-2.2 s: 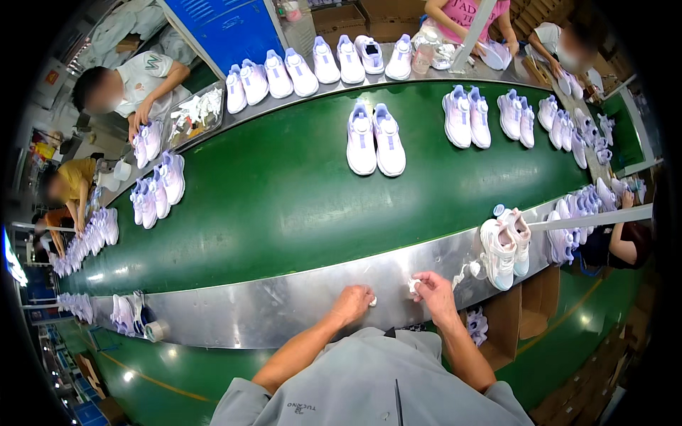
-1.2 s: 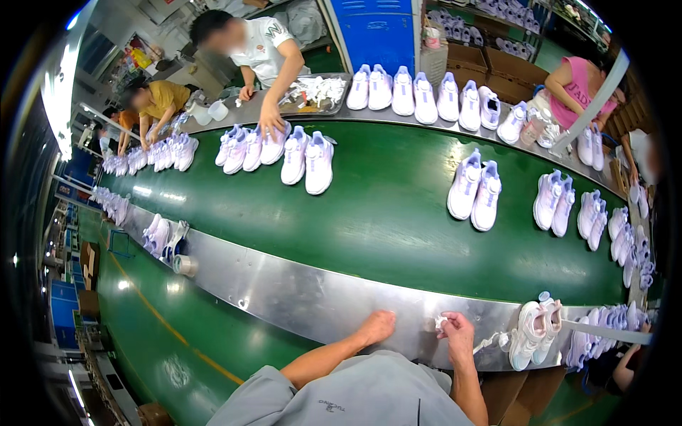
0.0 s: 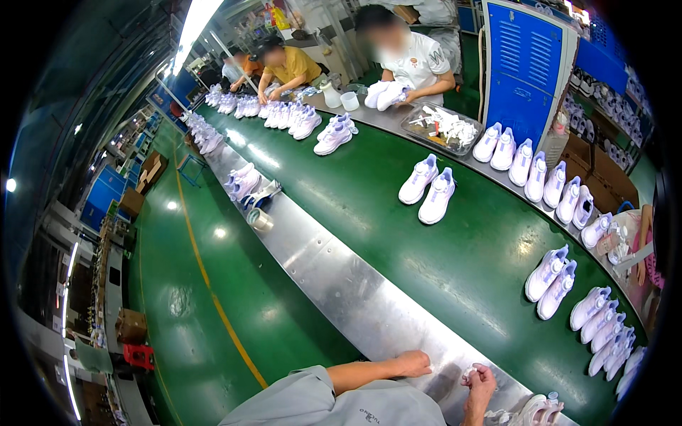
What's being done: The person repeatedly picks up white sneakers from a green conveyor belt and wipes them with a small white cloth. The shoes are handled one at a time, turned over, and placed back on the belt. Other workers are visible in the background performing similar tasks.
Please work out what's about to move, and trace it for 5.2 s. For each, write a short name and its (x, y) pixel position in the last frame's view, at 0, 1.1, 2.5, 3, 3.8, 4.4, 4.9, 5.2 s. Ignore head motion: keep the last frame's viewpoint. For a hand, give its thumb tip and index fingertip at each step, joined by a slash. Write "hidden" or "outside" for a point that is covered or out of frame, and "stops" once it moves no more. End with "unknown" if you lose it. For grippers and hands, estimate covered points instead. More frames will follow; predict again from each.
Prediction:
small white wiping cloth: (468, 375) (462, 359) (500, 290) (498, 290) (473, 304) (469, 304) (488, 287) (471, 295)
white and lavender sneaker: (437, 197) (437, 197) (474, 280) (471, 281) (468, 282) (465, 276) stops
left hand: (428, 368)/(420, 368) (432, 330)/(429, 326) (456, 282)/(461, 272) (455, 287)/(462, 282) (458, 276)/(464, 264) (455, 271)/(459, 257) (454, 271)/(460, 259) (458, 267)/(463, 254)
right hand: (472, 372)/(473, 367) (463, 356)/(464, 351) (496, 290)/(502, 286) (493, 290)/(501, 286) (469, 307)/(477, 299) (468, 310)/(476, 302) (484, 291)/(491, 284) (468, 301)/(474, 292)

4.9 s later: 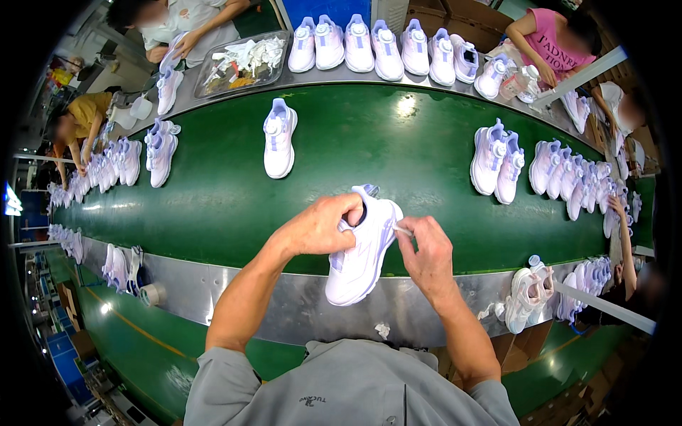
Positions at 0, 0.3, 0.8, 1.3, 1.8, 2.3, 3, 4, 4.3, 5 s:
small white wiping cloth: (402, 229) (386, 253) (372, 288) (400, 272) (396, 273) (406, 270) (478, 233) (455, 233) (449, 241) (428, 267)
white and lavender sneaker: (363, 249) (364, 241) (361, 212) (392, 159) (444, 154) stops
white and lavender sneaker: (279, 138) (279, 138) (279, 138) (279, 138) (299, 141) (335, 160) (427, 237) (417, 240) (413, 242) (401, 237)
left hand: (346, 238)/(344, 220) (348, 229)/(344, 211) (360, 195)/(353, 182) (404, 137)/(402, 125) (297, 135)/(297, 130) (300, 156)/(303, 152) (388, 253)/(399, 249) (381, 260)/(396, 256) (376, 260)/(392, 257) (368, 255)/(385, 251)
right hand: (400, 234)/(405, 225) (387, 258)/(389, 249) (376, 293)/(375, 284) (398, 277)/(403, 269) (392, 276)/(398, 269) (404, 271)/(409, 265) (476, 236)/(480, 231) (451, 234)/(454, 227) (444, 242)/(449, 237) (425, 269)/(428, 264)

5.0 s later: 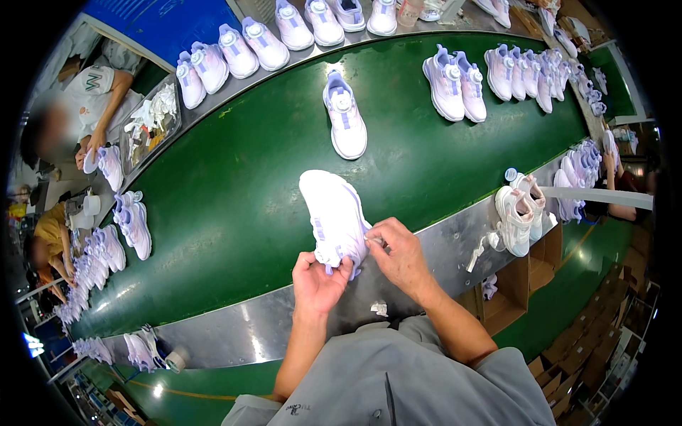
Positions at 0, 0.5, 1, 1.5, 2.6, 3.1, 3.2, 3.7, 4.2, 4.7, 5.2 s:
small white wiping cloth: (373, 240) (378, 237) (373, 232) (368, 247) (387, 263) (386, 261) (387, 260) (391, 259) (374, 268) (362, 286) (355, 292)
white and lavender sneaker: (336, 220) (325, 221) (324, 219) (316, 218) (325, 117) (327, 120) (332, 118) (355, 113) stops
left hand: (313, 252)/(330, 239) (303, 253)/(318, 241) (305, 253)/(318, 240) (299, 252)/(313, 238) (327, 108)/(325, 96) (335, 104)/(332, 94) (337, 106)/(334, 96) (325, 104)/(320, 95) (304, 276)/(303, 268) (360, 297)/(356, 289) (358, 292)/(358, 282)
right hand: (371, 242)/(372, 236) (377, 243)/(377, 238) (371, 235)/(371, 231) (366, 248)/(367, 245) (382, 265)/(384, 259) (382, 263)/(383, 258) (381, 264)/(383, 259) (383, 261)/(384, 254) (370, 273)/(368, 265) (358, 287)/(355, 276) (366, 300)/(361, 293)

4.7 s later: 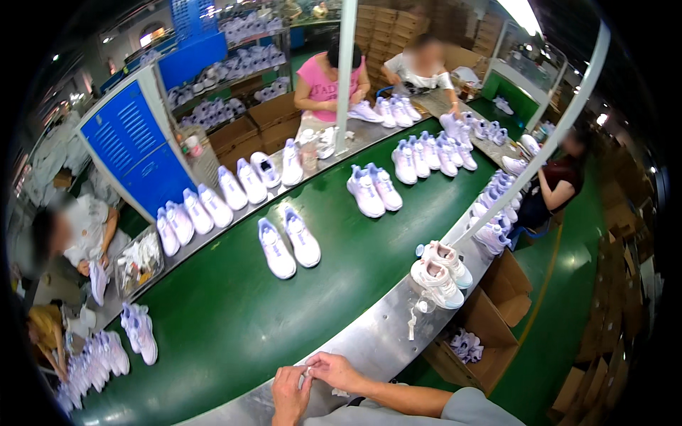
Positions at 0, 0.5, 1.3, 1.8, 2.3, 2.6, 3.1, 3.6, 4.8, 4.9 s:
small white wiping cloth: (309, 370) (305, 374) (322, 362) (350, 350) (342, 349) (340, 351) (343, 353) (356, 344) stops
crumpled white cloth scrap: (340, 392) (340, 392) (340, 392) (350, 396) (345, 395) (342, 394) (337, 393) (346, 384) stops
left hand: (308, 377)/(302, 370) (309, 376)/(308, 369) (266, 382)/(294, 371) (349, 394)/(346, 383) (331, 387)/(329, 385) (332, 391)/(330, 389) (338, 388)/(336, 387) (338, 385)/(339, 384) (349, 374)/(348, 375) (346, 371)/(345, 371)
right hand: (307, 371)/(304, 365) (312, 377)/(305, 372) (324, 363)/(321, 358) (352, 352)/(351, 348) (342, 350)/(341, 346) (339, 351)/(338, 347) (341, 356)/(340, 353) (353, 348)/(352, 344) stops

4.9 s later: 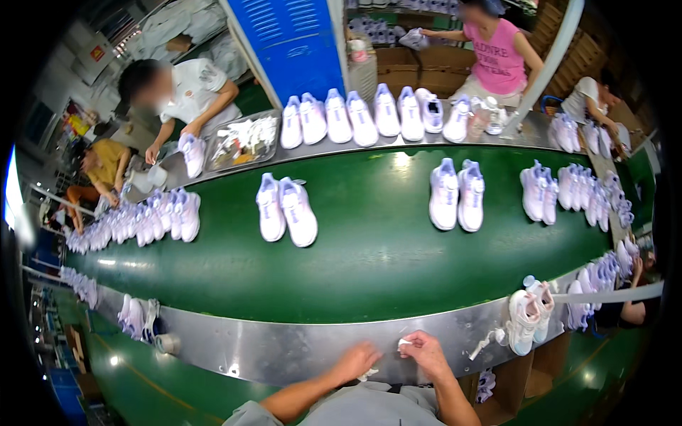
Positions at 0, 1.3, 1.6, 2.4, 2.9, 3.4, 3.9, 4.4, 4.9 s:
small white wiping cloth: (404, 343) (419, 272) (419, 277) (415, 288) (418, 295) (414, 303) (408, 309) (398, 320) (391, 331)
white and lavender sneaker: (298, 213) (382, 296) (386, 300) (389, 298) (387, 306) (389, 307) (388, 306) (380, 300) (371, 293)
left hand: (376, 356)/(374, 355) (360, 301)/(358, 287) (364, 317)/(367, 304) (366, 322)/(369, 313) (377, 315)/(378, 304) (382, 311)/(379, 302) (380, 305)/(373, 296) (371, 295)/(366, 284) (370, 285)/(360, 278)
right hand: (398, 346)/(400, 341) (416, 277)/(418, 270) (419, 280)/(420, 274) (418, 292)/(416, 284) (419, 297)/(419, 289) (415, 307)/(417, 298) (409, 314)/(411, 305) (401, 326)/(400, 316) (393, 335)/(394, 327)

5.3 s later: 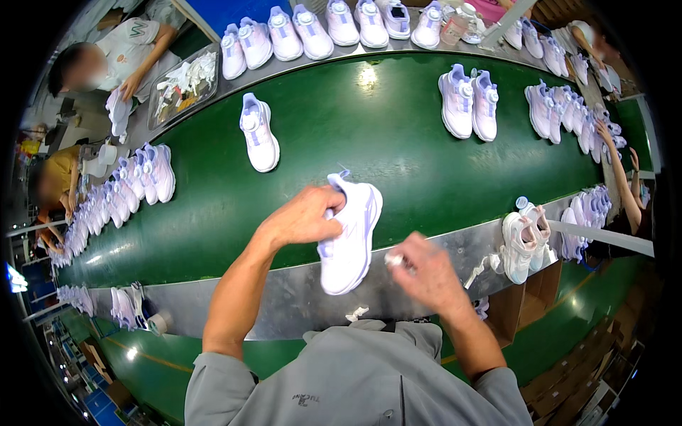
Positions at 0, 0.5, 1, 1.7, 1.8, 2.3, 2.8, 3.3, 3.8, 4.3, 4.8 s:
small white wiping cloth: (394, 260) (385, 217) (384, 225) (368, 252) (366, 254) (357, 275) (343, 301) (379, 282) (379, 274) (373, 269) (373, 261)
white and lavender sneaker: (351, 234) (339, 258) (332, 254) (329, 249) (328, 249) (325, 238) (327, 219) (367, 138) (384, 98) stops
white and lavender sneaker: (259, 133) (259, 133) (259, 133) (259, 133) (259, 133) (259, 133) (259, 133) (259, 133) (259, 133) (277, 135) (319, 169)
left hand: (332, 228)/(328, 214) (330, 255)/(324, 239) (332, 248)/(322, 234) (326, 241)/(321, 226) (325, 241)/(321, 225) (325, 222)/(316, 216) (321, 202)/(311, 197) (383, 122)/(372, 118) (284, 101)/(275, 98) (269, 131)/(259, 130) (298, 178)/(286, 167)
right hand: (397, 266)/(396, 256) (390, 223)/(389, 216) (387, 232)/(387, 222) (369, 258)/(370, 247) (368, 260)/(368, 250) (362, 280)/(361, 270) (347, 306)/(348, 297) (379, 286)/(381, 281) (377, 276)/(380, 272) (373, 272)/(375, 268) (373, 264)/(375, 260)

